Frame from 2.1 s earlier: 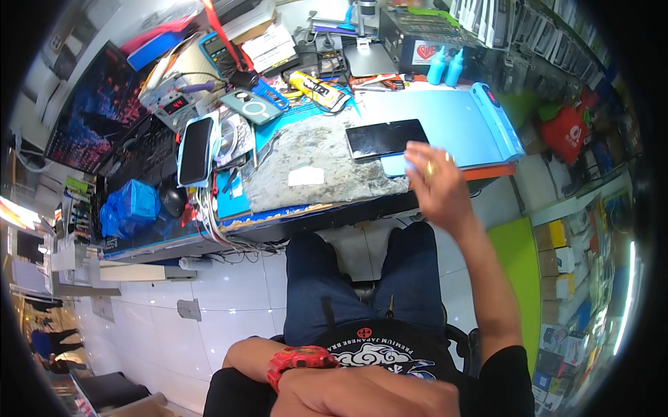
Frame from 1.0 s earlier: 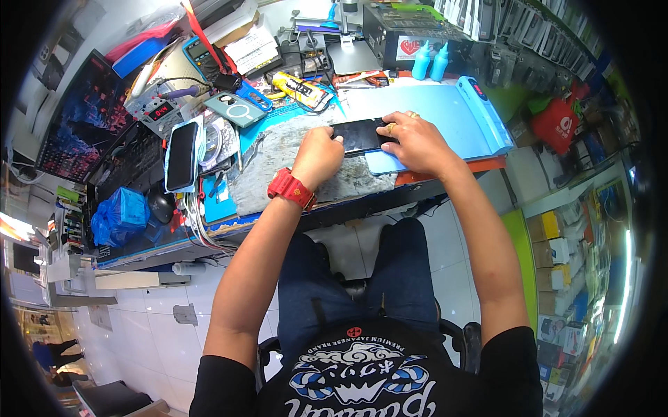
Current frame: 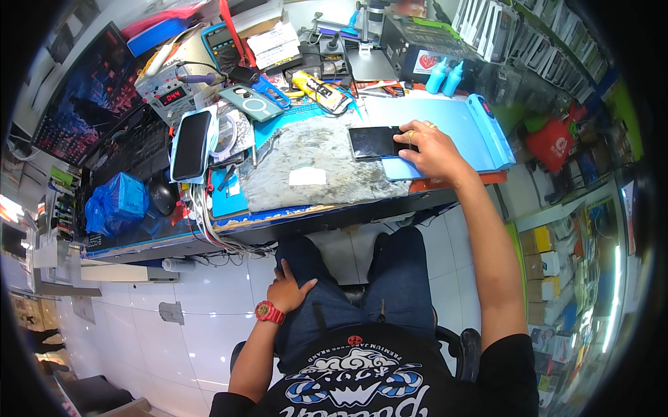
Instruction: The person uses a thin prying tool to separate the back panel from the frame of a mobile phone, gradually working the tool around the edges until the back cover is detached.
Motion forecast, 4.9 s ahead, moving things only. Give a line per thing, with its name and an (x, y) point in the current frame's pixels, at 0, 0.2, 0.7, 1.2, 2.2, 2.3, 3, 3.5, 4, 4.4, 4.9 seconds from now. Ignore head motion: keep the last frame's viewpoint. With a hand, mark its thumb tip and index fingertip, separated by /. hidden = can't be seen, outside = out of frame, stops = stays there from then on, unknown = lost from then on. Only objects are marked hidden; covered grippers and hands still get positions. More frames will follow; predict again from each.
right hand: (403, 153)/(399, 140) (403, 153)/(398, 140) (405, 126)/(402, 124) (396, 104)/(398, 92) (392, 107)/(395, 91) stops

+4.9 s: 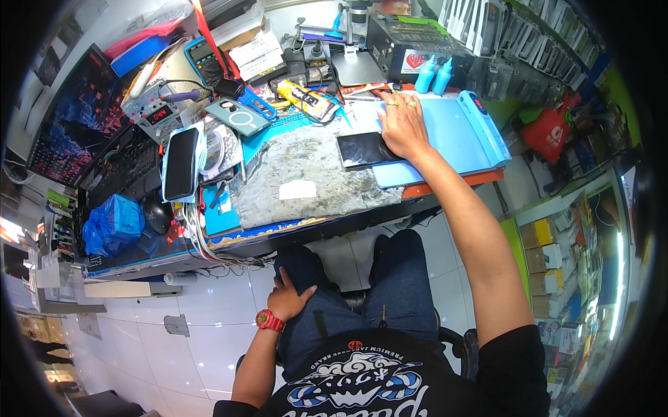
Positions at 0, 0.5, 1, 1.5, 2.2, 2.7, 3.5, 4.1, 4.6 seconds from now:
thin white prying card: (297, 190) (297, 190) (297, 190) (297, 190) (297, 190) (297, 190) (297, 190) (288, 192) (329, 229)

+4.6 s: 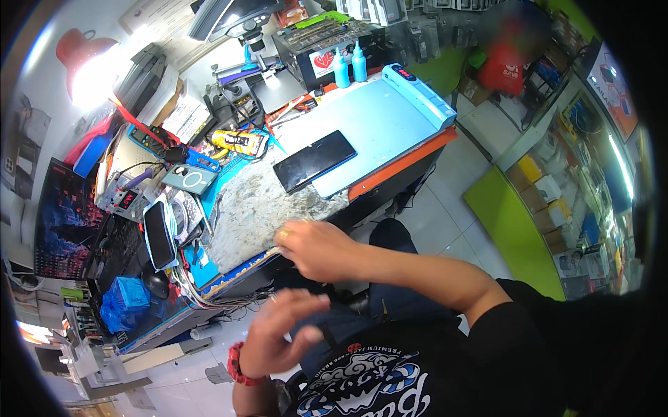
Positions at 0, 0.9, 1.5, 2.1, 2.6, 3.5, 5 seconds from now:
pale blue smartphone: (314, 162) (319, 156) (291, 137) (324, 310) (336, 321) (353, 327) (366, 331)
thin white prying card: (310, 244) (377, 270) (380, 267) (385, 272) (391, 277) (381, 293) (395, 300)
left hand: (324, 327)/(326, 297) (336, 163)/(326, 142) (305, 124)/(293, 120) (315, 284)/(322, 277) (321, 293)/(336, 290) (355, 310)/(356, 317) (374, 320)/(364, 324)
right hand: (292, 253)/(289, 248) (384, 267)/(387, 262) (386, 264)/(389, 261) (398, 261)/(388, 255) (370, 285)/(365, 282) (372, 299)/(373, 294) (385, 302)/(386, 301)

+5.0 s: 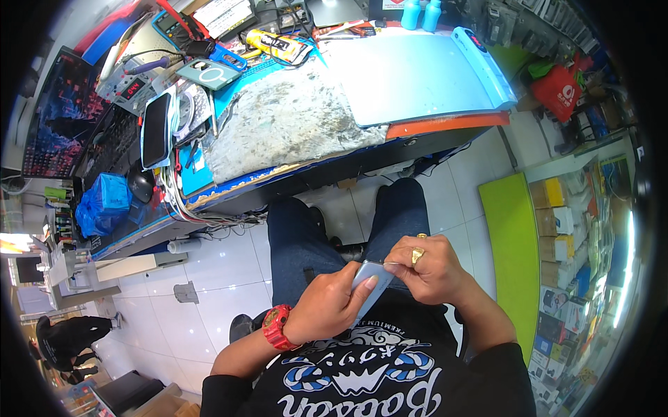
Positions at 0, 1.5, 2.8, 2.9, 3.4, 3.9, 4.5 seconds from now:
pale blue smartphone: (361, 292) (370, 303) (341, 296) (334, 290) (329, 294) (327, 297) (331, 302)
thin white prying card: (390, 265) (390, 272) (393, 284) (390, 291) (374, 306) (360, 304) (347, 282)
left hand: (374, 282)/(360, 283) (389, 295)/(373, 292) (309, 283)/(314, 280) (309, 271)/(310, 271) (323, 267)/(316, 268) (330, 271)/(321, 273) (338, 270)/(329, 277)
right hand: (391, 266)/(393, 264) (392, 279)/(399, 272) (394, 288)/(392, 289) (391, 292)/(392, 290) (372, 308)/(372, 307) (359, 308)/(360, 307) (346, 285)/(348, 286)

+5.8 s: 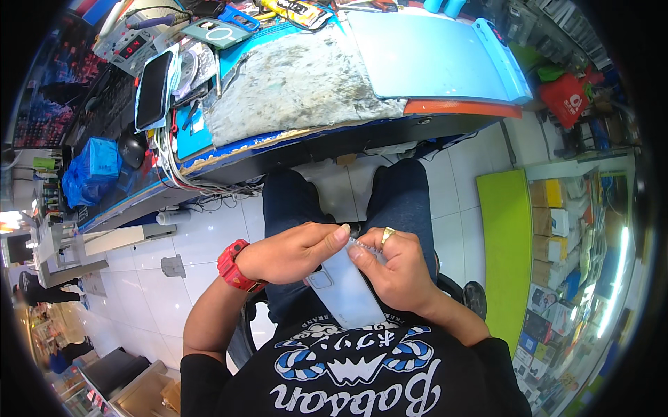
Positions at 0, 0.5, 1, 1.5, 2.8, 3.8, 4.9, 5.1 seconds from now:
pale blue smartphone: (341, 284) (338, 282) (319, 259) (313, 238) (346, 287) (332, 293) (335, 290) (338, 289)
thin white prying card: (355, 244) (370, 283) (369, 286) (356, 297) (391, 252) (380, 260) (391, 283) (395, 281)
left hand: (348, 230)/(338, 258) (332, 238)/(325, 254) (278, 246)/(317, 224) (253, 236)/(326, 203) (336, 274)/(369, 276) (331, 291)/(348, 277) (334, 300)/(347, 283) (322, 280)/(354, 275)
right hand: (354, 250)/(354, 252) (371, 290)/(372, 289) (369, 285)/(365, 283) (353, 284)/(351, 303) (392, 255)/(383, 253) (375, 271)/(381, 290) (373, 287)/(376, 291) (380, 282)/(380, 286)

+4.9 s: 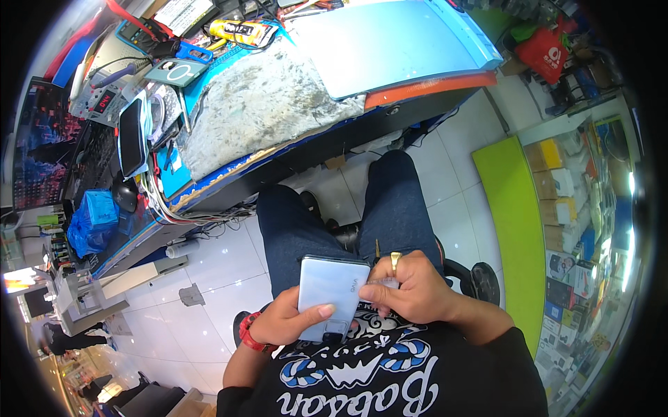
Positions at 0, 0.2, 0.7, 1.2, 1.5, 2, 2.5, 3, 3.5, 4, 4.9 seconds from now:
pale blue smartphone: (330, 298) (331, 297) (334, 302) (342, 296) (339, 303) (343, 310) (335, 318) (304, 285) (320, 287) (328, 290) (335, 293)
thin white prying card: (382, 284) (385, 282) (377, 290) (390, 288) (400, 283) (393, 273) (375, 281) (363, 286) (361, 271) (365, 250) (363, 243)
left hand: (329, 308)/(343, 288) (310, 292)/(347, 280) (308, 287)/(348, 280) (341, 309)/(357, 288) (337, 317)/(350, 297) (343, 324)/(344, 318) (323, 320)/(342, 298) (279, 258)/(282, 240) (285, 245)/(303, 246) (304, 241)/(321, 246) (324, 250)/(334, 251)
right hand: (363, 291)/(369, 294) (367, 286)/(370, 289) (362, 296)/(367, 295) (376, 294)/(384, 293) (391, 290)/(397, 285) (386, 282)/(383, 280) (372, 291)/(370, 286) (356, 297)/(361, 294) (354, 291)/(349, 284) (355, 272)/(353, 268) (357, 266)/(354, 258)

